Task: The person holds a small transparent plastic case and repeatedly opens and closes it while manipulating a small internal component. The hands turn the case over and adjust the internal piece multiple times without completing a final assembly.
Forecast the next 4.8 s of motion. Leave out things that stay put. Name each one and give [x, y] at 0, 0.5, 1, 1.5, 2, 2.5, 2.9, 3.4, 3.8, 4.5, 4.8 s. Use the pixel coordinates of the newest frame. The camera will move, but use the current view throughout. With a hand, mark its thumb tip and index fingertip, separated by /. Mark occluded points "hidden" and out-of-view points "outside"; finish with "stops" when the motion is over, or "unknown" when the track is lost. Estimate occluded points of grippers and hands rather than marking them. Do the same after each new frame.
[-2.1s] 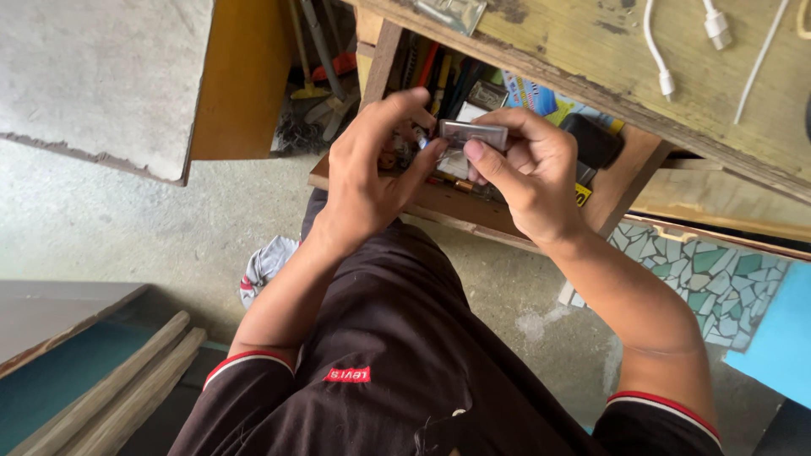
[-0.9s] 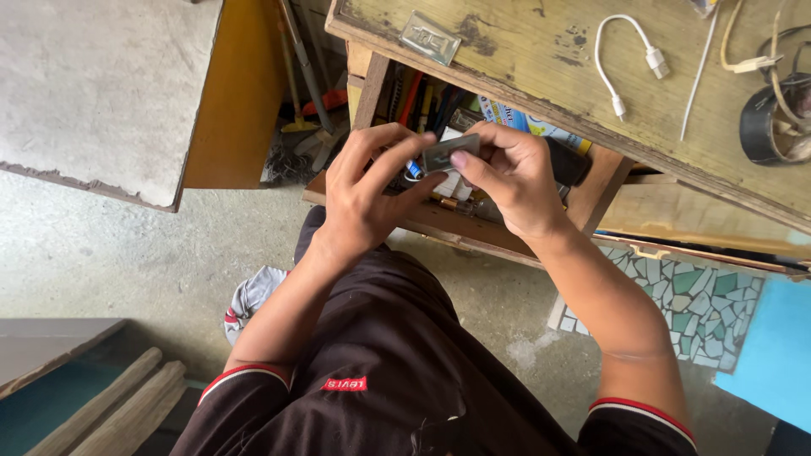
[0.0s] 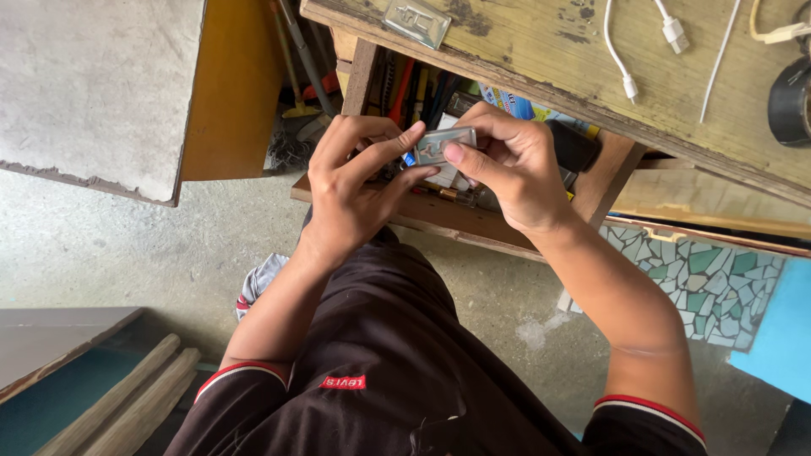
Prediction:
small transparent plastic case: [445, 144] [443, 138] [430, 148] [428, 150] [430, 150] [438, 148] [434, 152] [440, 153] [445, 148] [442, 156] [439, 158]
left hand: [434, 173]/[419, 124] [423, 167]/[415, 126] [406, 143]/[401, 133] [403, 141]/[397, 135] [407, 144]/[404, 127] [407, 146]/[407, 137] [407, 148]/[410, 146] [415, 148]/[409, 142] [421, 155]/[410, 152] [420, 161]/[411, 157] [418, 164]/[407, 157]
right hand: [450, 154]/[447, 150] [448, 142]/[446, 144] [434, 160]/[435, 151] [431, 159]/[441, 155] [433, 160]/[442, 156] [441, 160]/[447, 149] [439, 161]/[442, 151] [438, 158]/[452, 146] [444, 156]/[462, 145] [445, 166]/[461, 157] [441, 166]/[455, 159]

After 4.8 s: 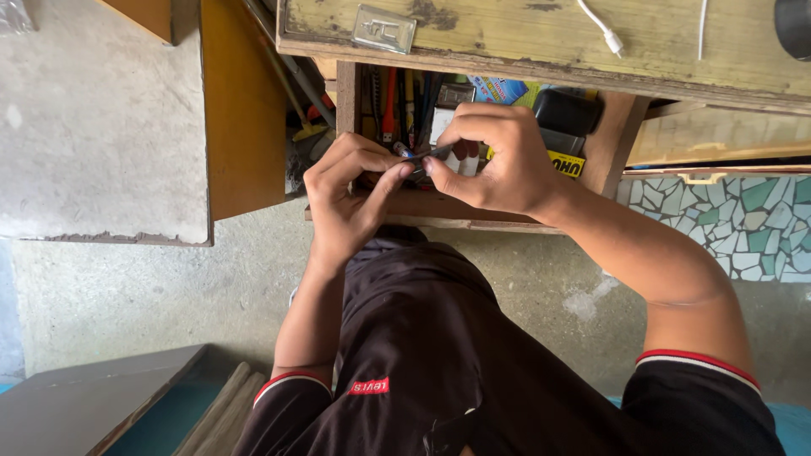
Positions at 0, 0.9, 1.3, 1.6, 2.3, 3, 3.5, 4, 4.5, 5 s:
small transparent plastic case: [428, 157] [422, 152] [424, 150] [427, 150] [426, 147] [424, 137] [423, 131] [416, 130] stops
left hand: [409, 168]/[396, 163] [417, 172]/[402, 153] [422, 172]/[402, 150] [425, 175]/[398, 129] [422, 175]/[399, 137] [419, 168]/[397, 126] [415, 161]/[396, 120] [408, 160]/[387, 122] [398, 155]/[381, 122] [405, 160]/[385, 125]
right hand: [432, 164]/[445, 154] [425, 157]/[444, 147] [428, 153]/[442, 145] [432, 154]/[444, 149] [447, 141]/[455, 157] [445, 137]/[442, 149] [446, 119]/[444, 134] [441, 120]/[441, 135] [436, 132]/[420, 130] [434, 137]/[431, 146]

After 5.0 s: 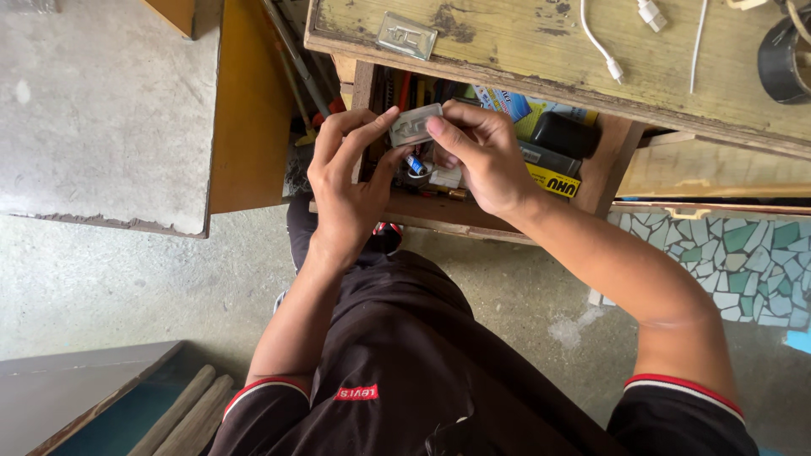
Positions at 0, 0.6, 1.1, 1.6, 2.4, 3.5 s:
small transparent plastic case: [416, 124] [414, 127] [414, 132] [416, 140] [421, 141] [415, 138]
left hand: [406, 148]/[391, 110] [401, 146]/[385, 113] [383, 140]/[380, 128] [391, 143]/[384, 134] [396, 146]/[399, 134] [390, 146]/[395, 131]

